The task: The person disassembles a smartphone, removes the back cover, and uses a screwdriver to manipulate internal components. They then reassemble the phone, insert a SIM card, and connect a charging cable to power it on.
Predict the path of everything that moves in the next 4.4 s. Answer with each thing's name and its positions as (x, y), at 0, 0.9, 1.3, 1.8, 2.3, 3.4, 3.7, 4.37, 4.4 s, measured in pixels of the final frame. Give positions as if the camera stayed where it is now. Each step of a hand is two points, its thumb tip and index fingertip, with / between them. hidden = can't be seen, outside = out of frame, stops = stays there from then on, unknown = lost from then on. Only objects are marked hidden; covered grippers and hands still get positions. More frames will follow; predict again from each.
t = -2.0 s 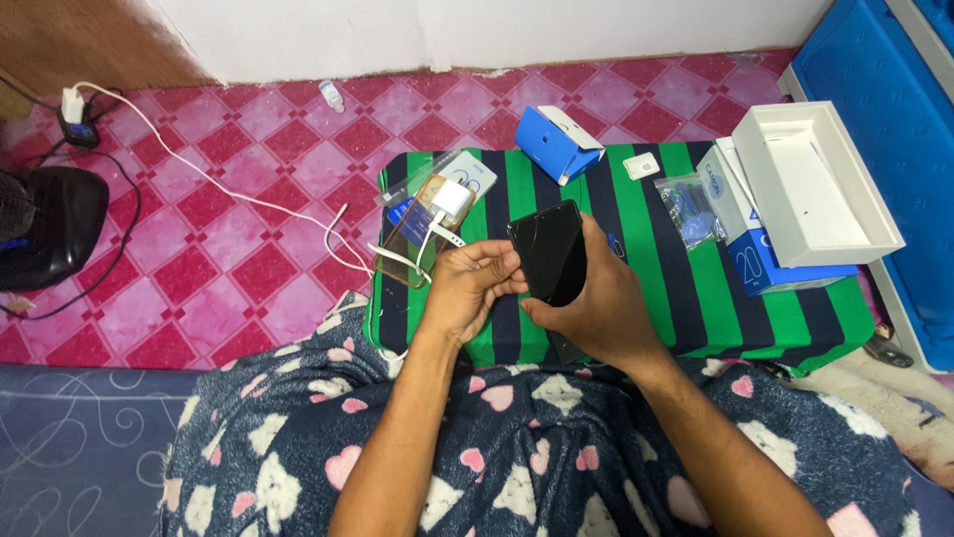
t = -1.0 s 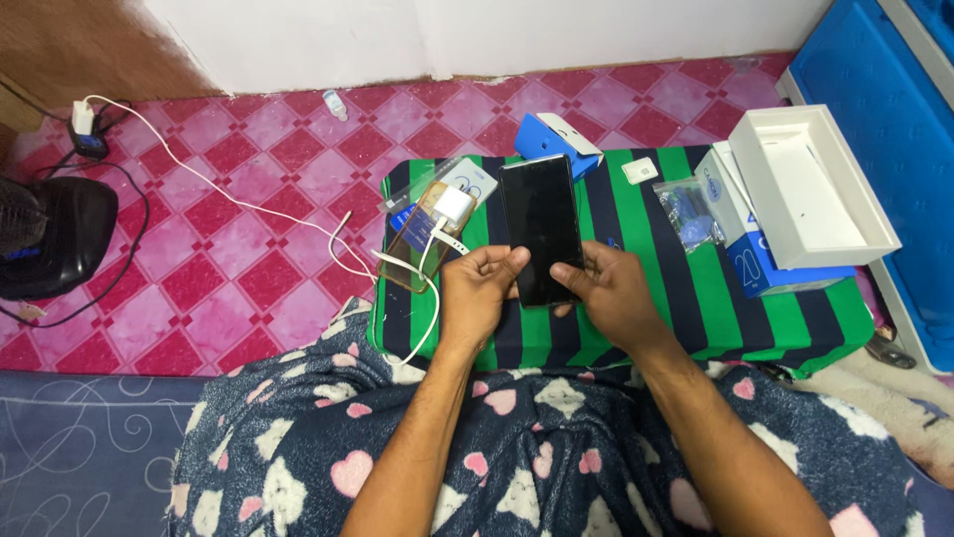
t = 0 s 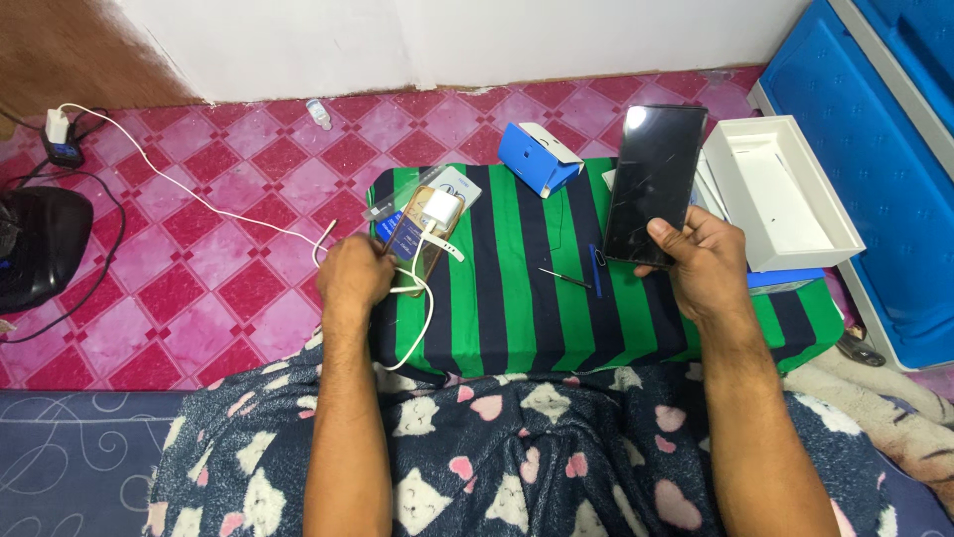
black smartphone: (654, 185) (674, 174) (602, 200) (530, 243) (542, 254) (545, 296) (547, 289) stops
clear brownish phone case: (416, 239) (426, 193) (453, 202) (523, 243) (542, 255) (547, 297) (548, 289) stops
left hand: (396, 256)/(379, 255) (397, 233)/(396, 203) (437, 236)/(437, 212) (503, 252)/(504, 210) (530, 264)/(522, 230) (544, 296)/(546, 257) (558, 342)/(531, 258) (553, 334)/(521, 258) (555, 333)/(521, 258)
right hand: (653, 221)/(645, 217) (664, 211)/(659, 207) (606, 243)/(596, 240) (549, 277)/(561, 230) (547, 283)/(577, 242) (606, 246)/(618, 282) (599, 244)/(597, 270) (585, 247)/(587, 276) (584, 246)/(587, 275)

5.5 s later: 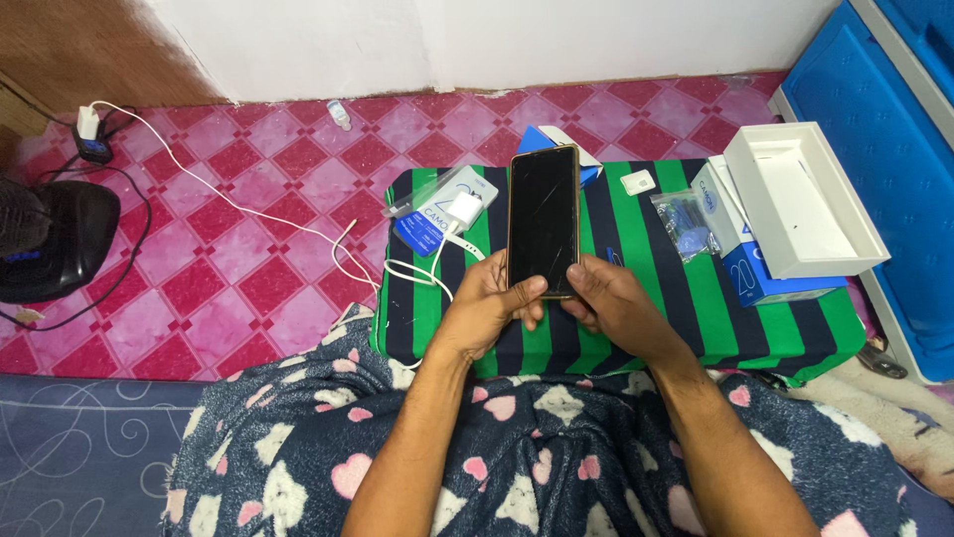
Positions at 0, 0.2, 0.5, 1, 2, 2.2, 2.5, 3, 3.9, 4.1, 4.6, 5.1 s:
black smartphone: (543, 221) (540, 227) (533, 220) (523, 212) (516, 222) (514, 236) (511, 254) (522, 265) stops
clear brownish phone case: (543, 221) (540, 227) (533, 220) (523, 212) (516, 222) (514, 236) (511, 254) (522, 265) stops
small screwdriver: hidden hidden hidden hidden (581, 277) (574, 276) hidden hidden hidden hidden hidden (793, 208)
blue plastic pry tool: (613, 255) (613, 255) (613, 255) (613, 255) (613, 255) (613, 255) (613, 255) (612, 258) (621, 265) (626, 260) (798, 184) (788, 230)
left hand: (544, 281)/(545, 265) (540, 280)/(545, 272) (537, 277)/(543, 266) (516, 273)/(525, 263) (498, 262)/(483, 275) (493, 260)/(483, 273) (495, 260)/(493, 273) (510, 283)/(487, 291) (515, 294)/(489, 297) stops
right hand: (575, 270)/(567, 294) (565, 274)/(570, 300) (555, 277)/(565, 301) (548, 278)/(553, 305) (590, 289)/(594, 274) (589, 285)/(598, 284) (637, 253)/(638, 239) (612, 264)/(625, 260) (627, 278)/(647, 274) (628, 265)/(649, 261) (795, 201)/(815, 201) (804, 204)/(821, 192)

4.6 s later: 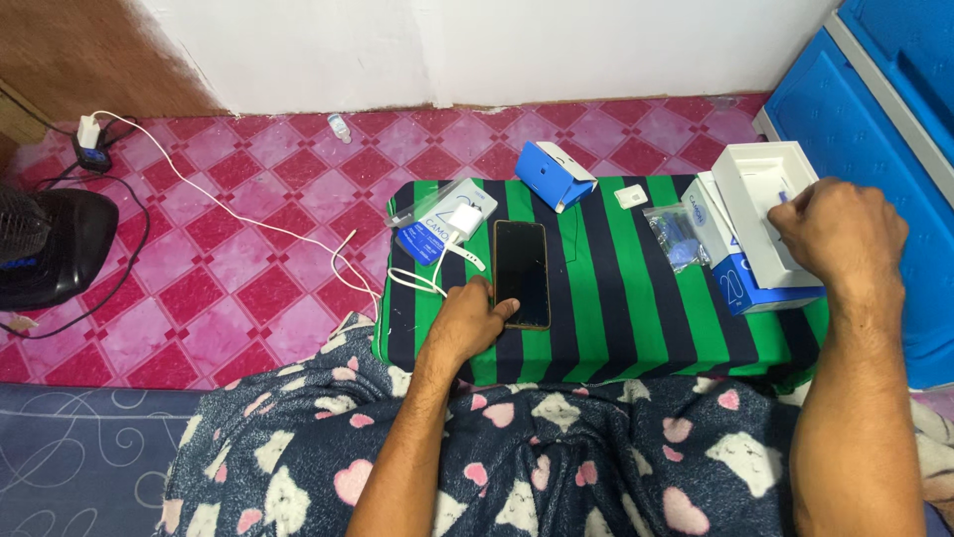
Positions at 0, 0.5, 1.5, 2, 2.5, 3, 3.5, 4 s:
black smartphone: (522, 274) (522, 274) (546, 268) (556, 280) (553, 319) (576, 321) (562, 305) (571, 280)
clear brownish phone case: (522, 274) (522, 274) (546, 268) (556, 280) (553, 319) (576, 321) (562, 305) (571, 280)
blue plastic pry tool: (783, 198) (774, 242) stops
left hand: (517, 302)/(488, 300) (516, 302)/(490, 305) (507, 277)/(495, 255) (513, 300)/(507, 280) (539, 350)/(536, 283) (567, 335)/(552, 319) (514, 260)/(526, 254) (510, 264)/(555, 268)
right hand: (780, 214)/(799, 215) (790, 217)/(805, 207) (579, 277)/(572, 257) (589, 298)/(583, 275) (580, 337)/(553, 286) (593, 341)/(564, 312) (586, 313)/(567, 299) (621, 244)/(608, 219)

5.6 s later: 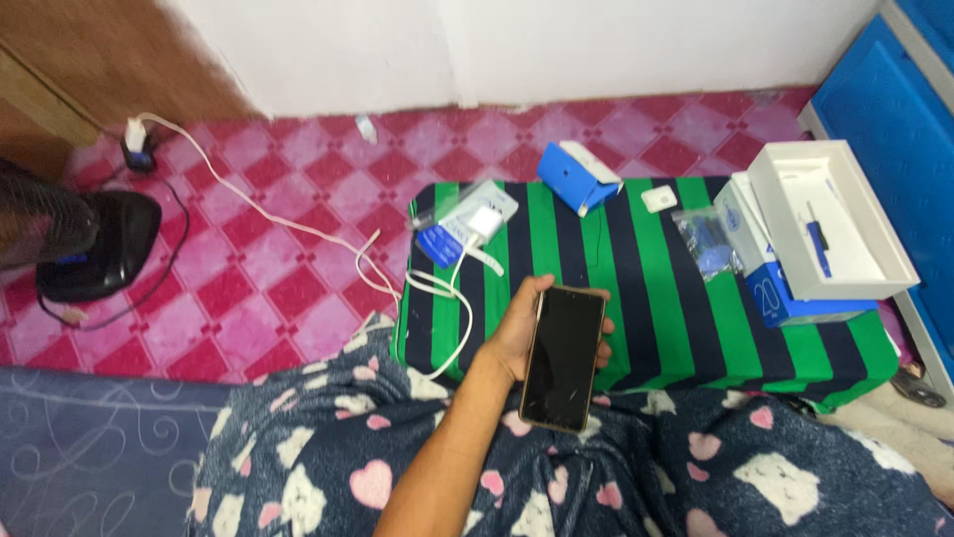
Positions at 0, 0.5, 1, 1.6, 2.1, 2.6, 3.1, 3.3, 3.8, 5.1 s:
black smartphone: (563, 358) (564, 355) (567, 359) (567, 348) (568, 358) (573, 362) (567, 355) (566, 353) (584, 354) hidden
clear brownish phone case: (563, 358) (564, 355) (567, 359) (567, 348) (568, 358) (573, 362) (567, 355) (566, 353) (584, 354) hidden
left hand: (549, 274)/(608, 295) (549, 271)/(610, 294) (554, 271)/(612, 297) (536, 259)/(593, 286) (567, 277)/(600, 287) (582, 304)/(607, 287) (558, 267)/(601, 282) (556, 269)/(599, 286) (608, 338)/(625, 308) (544, 259)/(576, 271)

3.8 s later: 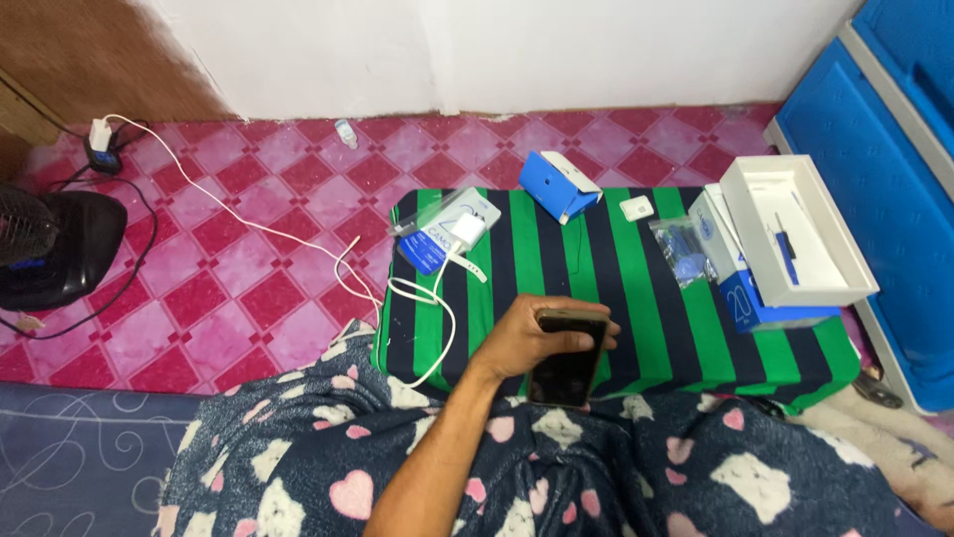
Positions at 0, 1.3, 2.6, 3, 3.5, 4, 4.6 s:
black smartphone: (566, 361) hidden (552, 429) (549, 421) hidden hidden hidden
clear brownish phone case: (566, 361) hidden (552, 429) (549, 421) hidden hidden hidden
smartphone in dark case: hidden (568, 341) (546, 308) (546, 305) (546, 294) (553, 261) (557, 256)
left hand: (590, 345)/(605, 315) (527, 267)/(558, 279) (525, 270)/(530, 263) (504, 268)/(511, 261) (493, 279)/(480, 263) (520, 293)/(499, 262) (539, 312)/(516, 268)
right hand: (705, 486)/(720, 438) (574, 310)/(604, 259) (560, 423)/(560, 410) (572, 430)/(557, 399) (544, 434)/(529, 398) (565, 428)/(551, 397) (559, 289)/(566, 233)

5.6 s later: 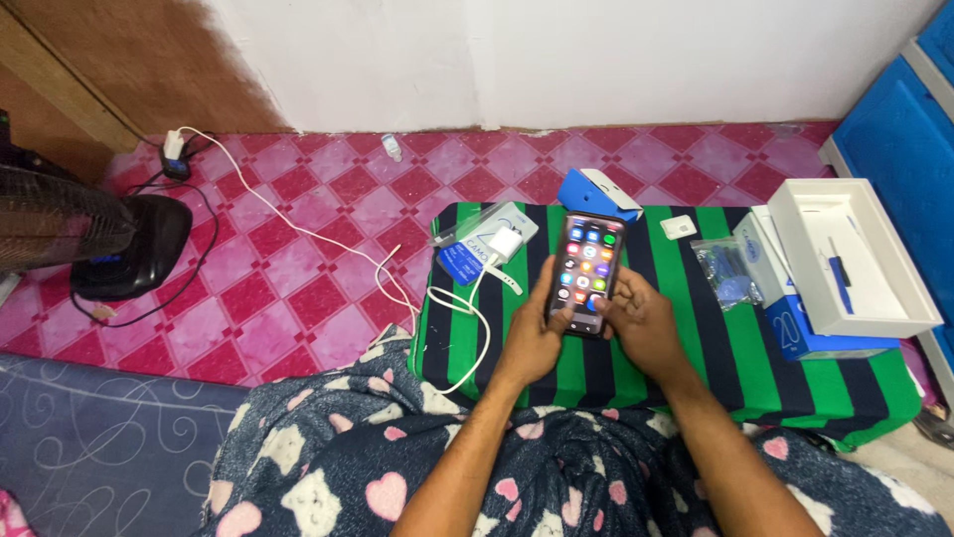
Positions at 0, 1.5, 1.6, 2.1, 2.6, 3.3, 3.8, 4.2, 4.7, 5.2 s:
smartphone in dark case: (586, 276) (588, 281) (590, 284) (593, 282) (590, 281) (594, 277) (604, 273) (555, 223) (510, 196) (511, 194)
long white charging cable: (301, 230) (290, 233) (294, 231) (291, 228) (296, 227) (282, 240) (311, 203) (311, 196) (300, 192) (293, 193)
left hand: (572, 310)/(550, 258) (386, 294)/(362, 297) (384, 292)/(365, 295) (366, 258)/(379, 266) (402, 307)/(411, 296) (379, 280)/(373, 266) (426, 213)/(435, 192) (446, 227)/(447, 214) (453, 236)/(457, 225) (455, 235)/(457, 226)
right hand: (594, 301)/(598, 265) (605, 301)/(607, 274) (605, 305)/(607, 275) (609, 300)/(609, 276) (606, 300)/(608, 274) (610, 296)/(610, 273) (617, 294)/(616, 273) (559, 247)/(557, 231) (511, 217)/(514, 206) (506, 219)/(516, 203)

